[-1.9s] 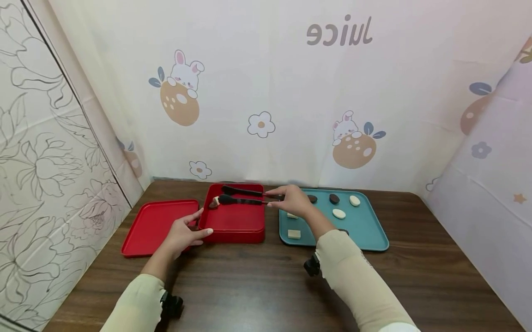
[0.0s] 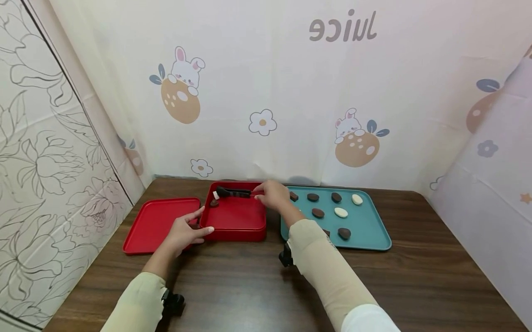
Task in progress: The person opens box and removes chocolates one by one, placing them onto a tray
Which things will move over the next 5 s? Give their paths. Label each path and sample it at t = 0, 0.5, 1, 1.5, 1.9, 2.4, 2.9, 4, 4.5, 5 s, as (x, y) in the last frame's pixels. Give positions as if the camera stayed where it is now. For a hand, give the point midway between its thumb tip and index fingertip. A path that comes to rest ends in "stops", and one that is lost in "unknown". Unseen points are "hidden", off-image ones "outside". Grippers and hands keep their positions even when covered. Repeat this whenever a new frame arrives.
black tongs: (243, 194) (242, 193) (238, 194) (241, 194) (247, 195) (253, 197) (264, 200) (302, 207) (326, 212) (353, 222)
white heart-shaped chocolate: (216, 195) (216, 195) hidden hidden hidden hidden hidden (266, 199) (291, 201) (314, 209)
right hand: (262, 196) (261, 196) (255, 196) (260, 196) (266, 199) (275, 201) (287, 205) (329, 215) (355, 222) (381, 233)

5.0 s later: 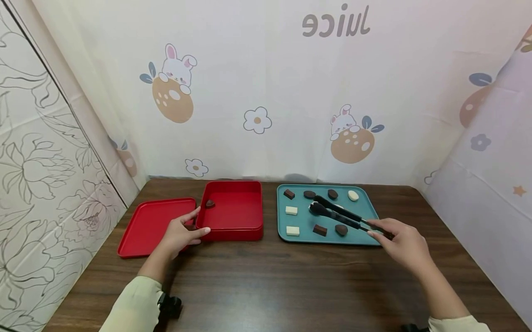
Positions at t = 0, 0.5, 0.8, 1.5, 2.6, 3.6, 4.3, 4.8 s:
black tongs: (349, 219) (377, 223) (384, 226) (387, 225) (379, 213) (325, 209) (293, 204) (268, 203)
white heart-shaped chocolate: (311, 207) hidden hidden hidden (362, 214) stops
right hand: (378, 229) (405, 234) (414, 238) (416, 237) (409, 227) (353, 219) (319, 212) (293, 206)

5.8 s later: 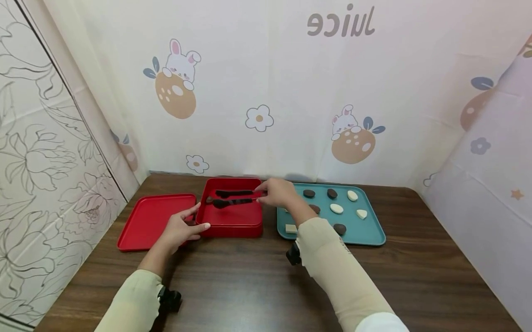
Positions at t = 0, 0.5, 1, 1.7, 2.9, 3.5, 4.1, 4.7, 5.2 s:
black tongs: (241, 197) (234, 196) (232, 197) (239, 194) (260, 197) (275, 198) (305, 200) (337, 202) (361, 211)
brown heart-shaped chocolate: (209, 200) (209, 200) (208, 200) hidden (228, 196) (241, 192) (267, 189) (297, 188) (321, 195)
right hand: (264, 197) (255, 196) (251, 197) (260, 196) (284, 200) (302, 204) (331, 207) (365, 213) (390, 223)

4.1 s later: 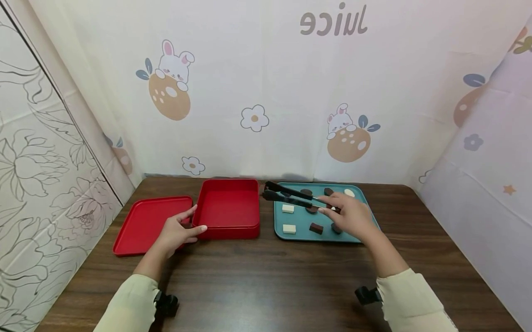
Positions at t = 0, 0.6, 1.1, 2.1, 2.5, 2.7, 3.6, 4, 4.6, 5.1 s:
black tongs: (301, 199) (333, 201) (357, 210) (394, 237) (399, 241) (400, 242) (398, 229) (396, 213) (399, 211) (402, 218)
brown heart-shaped chocolate: (263, 189) (294, 187) (318, 194) (352, 219) (357, 224) (361, 229) stops
right hand: (328, 206) (361, 211) (386, 221) (424, 250) (430, 254) (432, 254) (428, 243) (424, 232) (421, 227) (425, 237)

